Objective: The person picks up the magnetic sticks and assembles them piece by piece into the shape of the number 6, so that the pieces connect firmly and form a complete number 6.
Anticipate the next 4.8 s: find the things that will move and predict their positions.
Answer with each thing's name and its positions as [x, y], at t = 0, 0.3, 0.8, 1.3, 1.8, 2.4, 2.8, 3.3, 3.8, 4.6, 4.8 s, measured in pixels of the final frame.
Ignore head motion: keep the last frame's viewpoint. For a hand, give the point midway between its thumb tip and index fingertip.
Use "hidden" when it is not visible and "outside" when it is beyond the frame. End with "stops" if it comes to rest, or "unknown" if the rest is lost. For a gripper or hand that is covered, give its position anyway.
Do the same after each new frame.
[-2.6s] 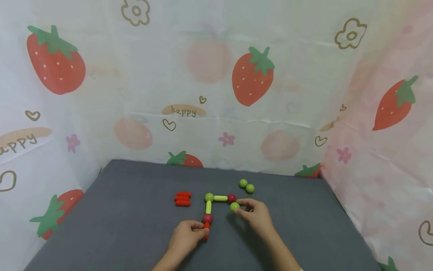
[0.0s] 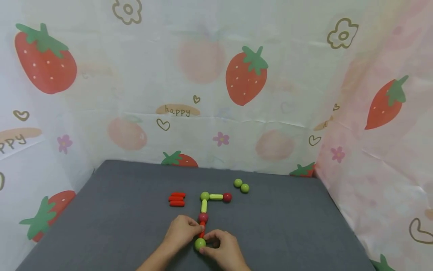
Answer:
red magnetic stick: [177, 204] [177, 204] [177, 204] [177, 204] [177, 204] [177, 204] [176, 205] [176, 209] [175, 215] [183, 249] [188, 253]
left hand: [201, 223] [200, 223] [195, 218] [184, 200] [178, 198] [176, 200] [176, 201] [175, 204] [175, 211] [182, 241] [186, 245]

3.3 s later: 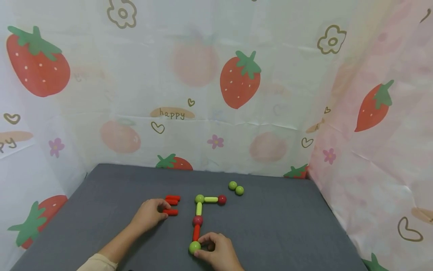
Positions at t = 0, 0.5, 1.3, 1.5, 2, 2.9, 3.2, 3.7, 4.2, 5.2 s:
red magnetic stick: [170, 212] [170, 218] [178, 252] [182, 256] [192, 263] [194, 262] [194, 262] [194, 263] [195, 262] [209, 233]
left hand: [170, 208] [170, 214] [177, 244] [181, 248] [188, 255] [191, 255] [189, 250] [194, 239] stops
right hand: [195, 239] [195, 239] [195, 239] [195, 239] [195, 239] [196, 238] [198, 239] [198, 250] [199, 253] [210, 225]

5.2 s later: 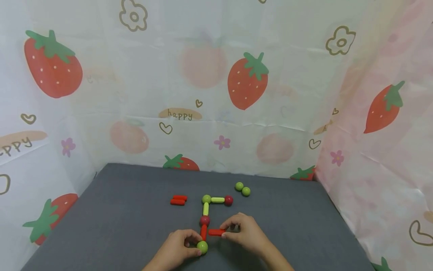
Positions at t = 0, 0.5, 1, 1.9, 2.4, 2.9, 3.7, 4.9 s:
red magnetic stick: [216, 233] [220, 220] [216, 221] stops
red magnetic stick: [180, 197] [180, 197] [180, 197] [180, 197] [180, 197] [180, 197] [180, 198] [192, 191]
right hand: [218, 225] [220, 214] [218, 214] [216, 213] [211, 195] [192, 189] [183, 193] [194, 188]

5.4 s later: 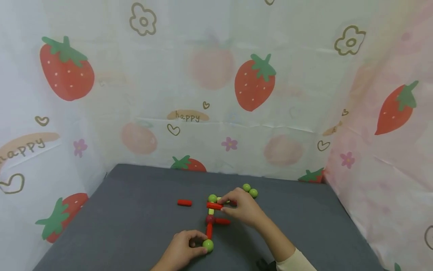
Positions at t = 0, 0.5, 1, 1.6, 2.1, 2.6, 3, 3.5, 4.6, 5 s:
red magnetic stick: [214, 206] [224, 227] [226, 239] [222, 247] stops
left hand: [207, 237] [208, 237] [207, 237] [208, 237] [208, 238] [208, 237] [211, 221] [222, 209] [223, 215] [223, 214]
right hand: [217, 202] [226, 222] [227, 231] [223, 238] stops

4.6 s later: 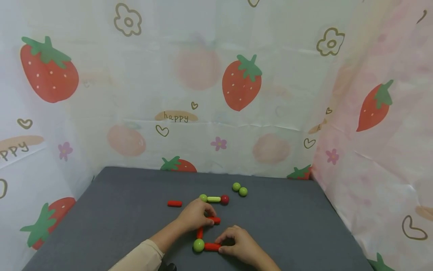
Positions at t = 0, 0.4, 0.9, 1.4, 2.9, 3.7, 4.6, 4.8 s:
green magnetic ball: [243, 192] [243, 192] [243, 192] [243, 191] [243, 196] [232, 209] [225, 217] [225, 217]
right hand: [215, 238] [215, 238] [229, 204] [239, 185] [238, 191] [229, 204] [221, 210] [221, 210]

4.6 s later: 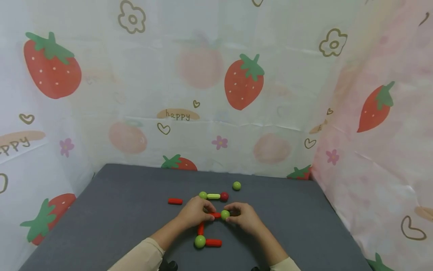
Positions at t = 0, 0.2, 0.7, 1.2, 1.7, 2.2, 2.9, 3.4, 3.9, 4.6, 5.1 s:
red magnetic stick: [175, 201] [175, 201] [175, 201] [175, 201] [176, 202] [176, 201] [177, 200] [195, 207] [213, 219] [216, 228] [217, 229]
left hand: [214, 210] [214, 210] [213, 211] [200, 197] [177, 192] [174, 196] [176, 197] [192, 203] [208, 213] [211, 221] [211, 222]

